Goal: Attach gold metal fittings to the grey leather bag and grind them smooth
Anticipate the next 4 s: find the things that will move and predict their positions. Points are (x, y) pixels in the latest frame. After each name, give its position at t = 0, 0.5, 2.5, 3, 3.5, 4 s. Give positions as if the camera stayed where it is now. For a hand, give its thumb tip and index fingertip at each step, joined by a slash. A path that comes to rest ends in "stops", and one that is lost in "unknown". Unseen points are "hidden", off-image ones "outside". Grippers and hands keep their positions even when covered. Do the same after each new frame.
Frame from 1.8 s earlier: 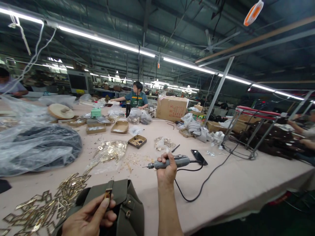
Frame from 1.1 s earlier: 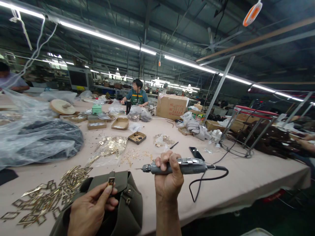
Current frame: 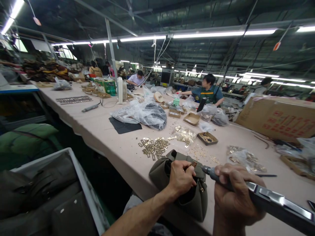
grey corded electric tool: (258, 194) (255, 192) (237, 169) (236, 169) (229, 167) (230, 167)
grey leather bag: (181, 184) (180, 183) (185, 176) (188, 174) stops
left hand: (194, 168)/(196, 176) (194, 168)/(196, 176) (198, 165)/(198, 170) stops
right hand: (230, 171)/(235, 180) (220, 166)/(225, 174) (234, 159)/(236, 162) (232, 159)/(233, 163) (226, 157)/(227, 160) (227, 158)/(228, 161)

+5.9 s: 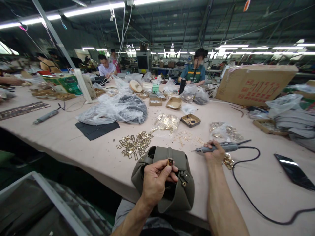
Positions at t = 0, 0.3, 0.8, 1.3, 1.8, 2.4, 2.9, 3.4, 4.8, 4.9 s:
grey leather bag: (164, 178) (164, 178) (163, 179) (163, 169) (161, 169) (164, 176) stops

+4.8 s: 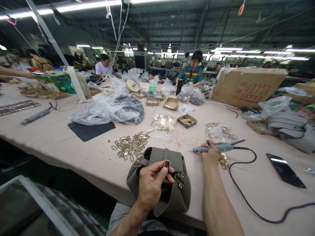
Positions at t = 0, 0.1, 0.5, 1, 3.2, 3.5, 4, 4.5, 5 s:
grey corded electric tool: (214, 148) (213, 148) (210, 148) (210, 148) (210, 148) (210, 149) (213, 148) (226, 156) (239, 168)
grey leather bag: (160, 180) (160, 179) (158, 171) hidden (158, 179) (159, 179) (157, 172) (149, 186) (154, 197)
gold metal strap fitting: (167, 164) (167, 164) (166, 164) hidden (165, 165) (166, 165) (165, 163) (160, 162) (160, 151)
right hand: (209, 140)/(211, 143) (208, 139)/(210, 142) (207, 139)/(209, 142) (207, 139)/(209, 142) (205, 140)/(207, 143) (205, 140)/(207, 142) (209, 139)/(211, 142) (224, 146)/(226, 148) (240, 155)/(243, 163)

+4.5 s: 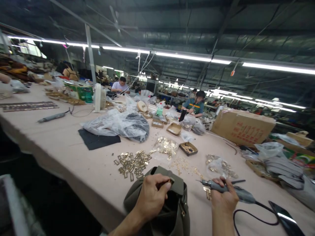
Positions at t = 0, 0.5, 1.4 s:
grey corded electric tool: (229, 191) (240, 197) (225, 204)
grey leather bag: (160, 203) (163, 216) (163, 219)
gold metal strap fitting: (171, 182) (172, 171) (171, 173)
left hand: (172, 181)/(175, 189) (173, 176)/(173, 177) (173, 177)/(171, 179)
right hand: (226, 179)/(229, 182) (240, 184)/(243, 194) (205, 186)/(208, 193)

